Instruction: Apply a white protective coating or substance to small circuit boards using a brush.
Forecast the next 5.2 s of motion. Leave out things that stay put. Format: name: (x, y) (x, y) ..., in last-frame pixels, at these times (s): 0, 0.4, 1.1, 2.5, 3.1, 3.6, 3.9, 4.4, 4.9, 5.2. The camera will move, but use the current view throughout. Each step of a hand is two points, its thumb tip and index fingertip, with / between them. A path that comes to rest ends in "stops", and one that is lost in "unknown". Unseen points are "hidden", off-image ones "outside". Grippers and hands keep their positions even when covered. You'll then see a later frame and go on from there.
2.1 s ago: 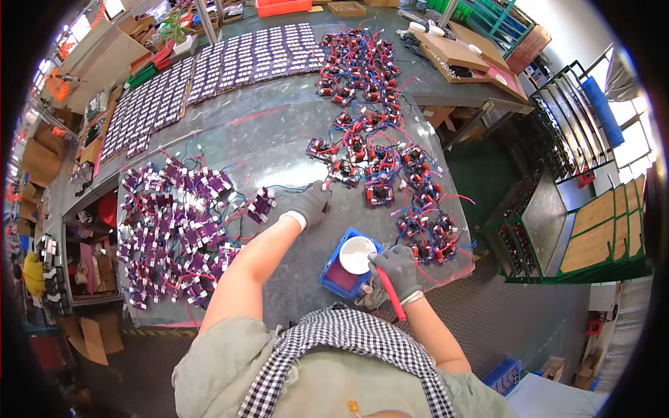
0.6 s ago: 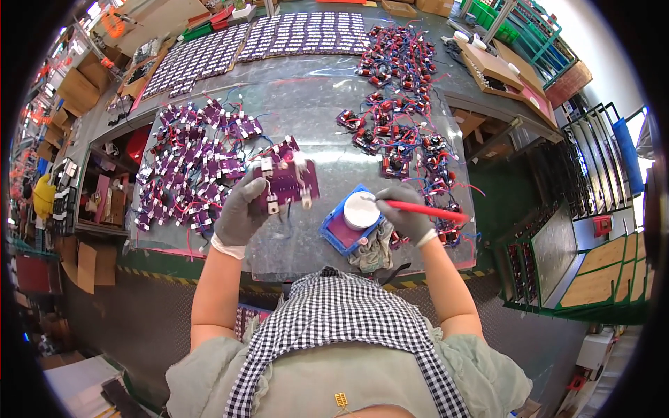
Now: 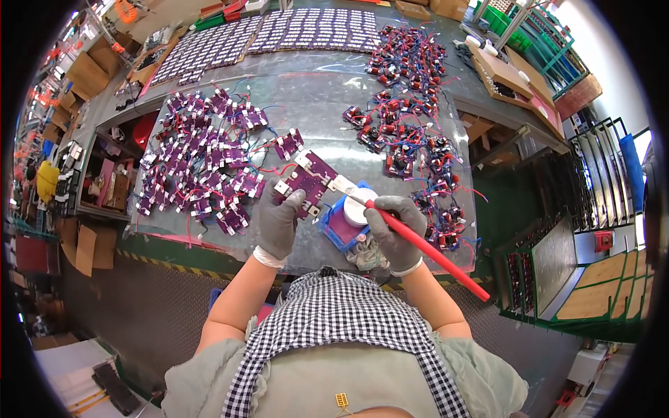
red-handled brush: (412, 237) (404, 254) (412, 237) (380, 243) (423, 253) (458, 232) (458, 230) (451, 192) (433, 213) (444, 208)
purple circuit board with wires: (306, 182) (299, 178) (252, 201) hidden (264, 213) stops
purple circuit board with wires: hidden hidden hidden (367, 154) (327, 137) (336, 147) (304, 127) (310, 203) (293, 224) (283, 224)
left hand: (297, 191)/(295, 173) (292, 188)/(293, 172) (258, 196)/(253, 181) (354, 155)/(356, 137) (328, 132)/(329, 126) (304, 147)/(328, 136) (304, 147)/(301, 118) (298, 192)/(308, 182) (285, 212)/(296, 202) (275, 213)/(288, 200)
right hand: (369, 212)/(378, 205) (361, 227)/(366, 222) (384, 212)/(385, 207) (372, 221)/(374, 216) (405, 225)/(409, 216) (431, 197)/(439, 191) (434, 200)/(438, 192) (399, 178)/(398, 175) (366, 227)/(366, 220) (380, 214)/(380, 210)

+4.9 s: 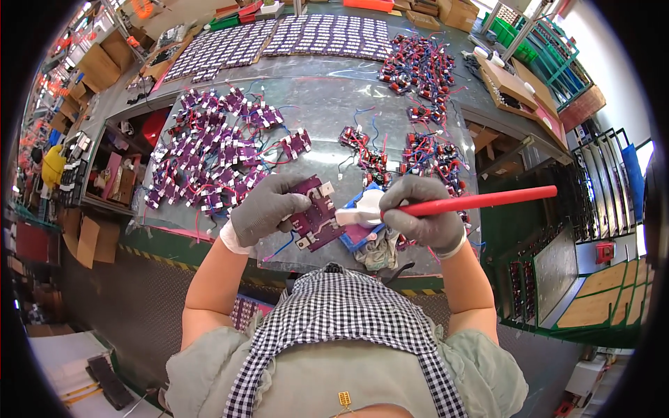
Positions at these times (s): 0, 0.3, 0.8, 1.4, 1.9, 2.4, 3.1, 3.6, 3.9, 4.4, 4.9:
red-handled brush: (447, 205) (457, 203) (401, 231) (410, 241) (384, 210) (411, 191) (402, 233) (423, 239) (452, 204) (448, 200) (438, 187)
purple circuit board with wires: (315, 213) (306, 213) (293, 178) (306, 168) (303, 145) (270, 84) (248, 94) stops
purple circuit board with wires: (353, 139) (353, 139) (353, 139) (353, 139) (353, 139) (353, 139) (359, 139) (339, 125) (335, 175) (326, 187) (324, 193)
left hand: (306, 202)/(317, 195) (296, 203)/(309, 193) (285, 184)/(287, 171) (302, 177)/(297, 167) (298, 151)/(297, 145) (267, 83)/(261, 81) (343, 156)/(357, 152) (332, 113)/(340, 118) (334, 151)/(342, 156) (322, 165)/(333, 169) (318, 172)/(326, 178)
right hand: (386, 217)/(386, 210) (397, 207)/(397, 203) (386, 207)/(385, 201) (364, 209)/(370, 204) (348, 192)/(351, 187) (390, 170)/(392, 165) (385, 216)/(387, 213) (406, 212)/(411, 206) (409, 186)/(411, 179) (401, 197)/(400, 190) (386, 183)/(386, 173)

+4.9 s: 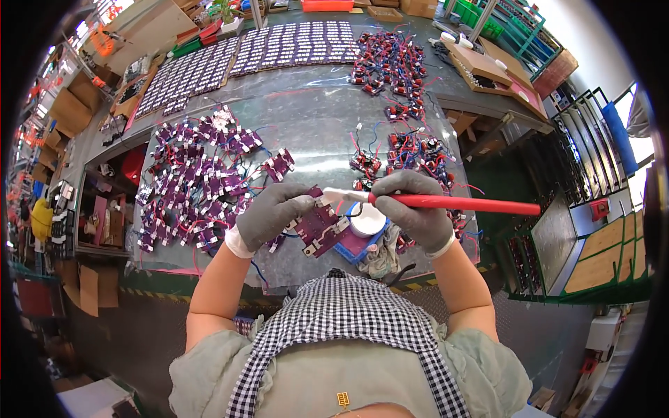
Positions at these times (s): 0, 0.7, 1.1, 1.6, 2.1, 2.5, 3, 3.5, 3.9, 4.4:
red-handled brush: (433, 201) (421, 223) (441, 220) (441, 211) (392, 235) (413, 236) (404, 239) (415, 222) (401, 236) (394, 242)
purple circuit board with wires: (319, 223) (297, 224) (331, 237) (307, 230) (273, 180) (305, 180) (304, 168) (269, 109) (265, 122) (265, 122)
purple circuit board with wires: (366, 183) (366, 183) (366, 183) (366, 183) (366, 183) (366, 183) (366, 183) (366, 183) (366, 183) (345, 164)
left hand: (310, 202)/(318, 204) (281, 205)/(292, 198) (320, 219)/(326, 214) (298, 214)/(307, 206) (266, 194)/(265, 185) (303, 196)/(295, 184) (300, 183)/(292, 174) (265, 116)/(259, 112) (330, 159)/(335, 156) (341, 179)/(346, 169)
right hand: (381, 204)/(379, 194) (392, 206)/(394, 200) (393, 209)/(391, 209) (393, 206)/(392, 205) (376, 217)/(375, 212) (369, 208)/(377, 203) (361, 214)/(364, 211) (385, 202)/(388, 198) (380, 220)/(383, 215) (384, 230)/(385, 223)

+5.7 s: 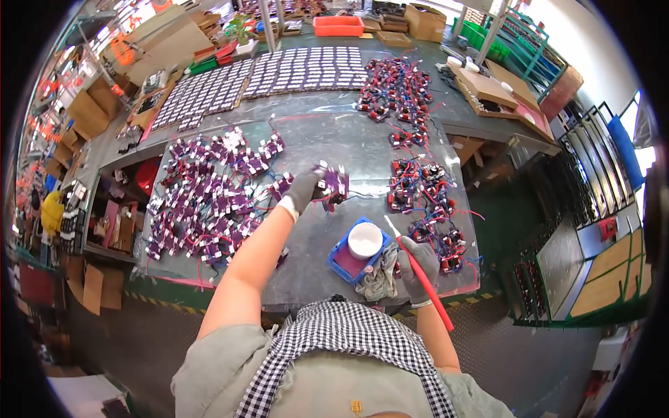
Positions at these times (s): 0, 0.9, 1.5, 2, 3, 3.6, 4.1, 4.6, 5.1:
red-handled brush: (420, 274) (431, 268) (428, 260) (451, 218) (441, 241) (382, 252) (401, 258) (389, 263) (368, 280)
purple circuit board with wires: (332, 183) (318, 188) (328, 140) (332, 228) (305, 250) (283, 196) (298, 200) (299, 197) (297, 191)
left hand: (321, 171)/(326, 173) (318, 169)/(315, 168) (313, 143)/(325, 147) (327, 206)/(334, 202) (301, 227)/(308, 224) (261, 199)/(269, 186) (291, 210)/(286, 199) (288, 207)/(280, 197) (284, 200)/(277, 192)
right hand: (404, 252)/(404, 240) (416, 246)/(416, 234) (417, 231)/(422, 214) (410, 211)/(410, 204) (393, 244)/(389, 239) (367, 239)/(366, 236) (361, 229)/(367, 225) (353, 230)/(360, 227) (330, 251)/(332, 247)

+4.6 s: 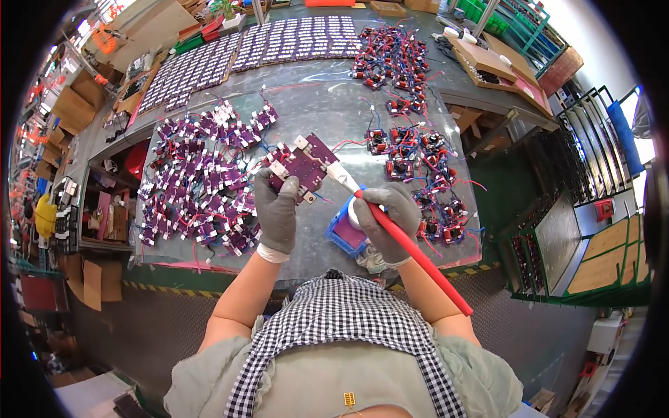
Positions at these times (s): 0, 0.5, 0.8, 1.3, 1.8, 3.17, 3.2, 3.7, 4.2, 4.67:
red-handled brush: (400, 237) (378, 254) (401, 254) (378, 242) (387, 242) (434, 211) (435, 209) (377, 220) (388, 231) (413, 235)
purple circuit board with wires: (303, 167) (301, 162) (294, 161) (281, 154) stops
purple circuit board with wires: (377, 141) (377, 141) (377, 141) (377, 141) (368, 152) (305, 212) (306, 213) (277, 171) (275, 179) (296, 180)
left hand: (291, 178)/(282, 168) (287, 171)/(279, 163) (284, 157)/(281, 151) (310, 166)/(311, 159) (370, 162)/(368, 150) (287, 177)/(315, 184) (286, 177)/(314, 184) (247, 172)/(277, 155) (243, 185)/(274, 162) (271, 197)/(293, 160)
right hand: (362, 202)/(370, 199) (337, 224)/(340, 220) (369, 221)/(374, 215) (378, 224)/(378, 222) (380, 221)/(380, 216) (390, 217)/(389, 212) (389, 216)/(388, 211) (370, 214)/(369, 212) (377, 213)/(376, 207) (365, 209)/(378, 204)

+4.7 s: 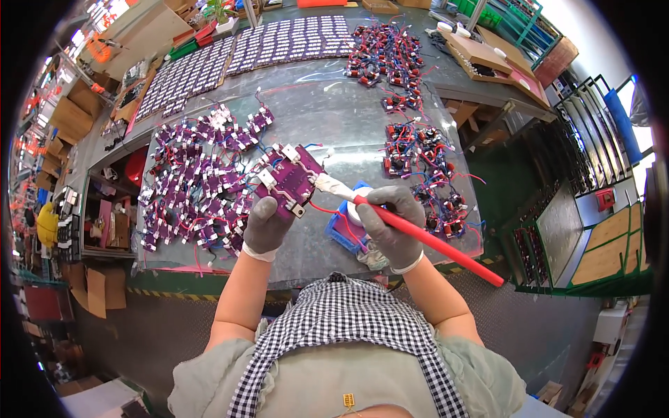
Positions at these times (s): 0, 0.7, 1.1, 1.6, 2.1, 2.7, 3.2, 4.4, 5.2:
red-handled brush: (410, 230) (405, 228) (445, 208) (470, 234) (429, 232) (430, 209) (434, 216) (411, 219) (409, 201)
purple circuit board with wires: (290, 180) (288, 146) (288, 123) (268, 127) (268, 127) (268, 127) (268, 127) (268, 127) hidden
purple circuit board with wires: (397, 165) (397, 165) (397, 165) (396, 164) (346, 114) (316, 199) (318, 210) (309, 169) (259, 128)
purple circuit board with wires: (398, 136) (398, 136) (398, 136) (398, 136) (369, 108) (353, 118) stops
left hand: (266, 198)/(287, 161) (263, 155)/(285, 130) (286, 115)/(281, 115) (385, 174)/(396, 173) (330, 112)/(334, 106) (307, 172)/(317, 176) (311, 183)/(317, 183) (300, 194)/(288, 187) (252, 144)/(249, 141)
right hand: (360, 205)/(373, 200) (360, 212)/(364, 207) (422, 188)/(425, 185) (454, 206)/(459, 204) (399, 211)/(399, 204) (390, 201)/(390, 191) (387, 217)/(384, 210) (370, 190)/(372, 184) (378, 185)/(379, 180)

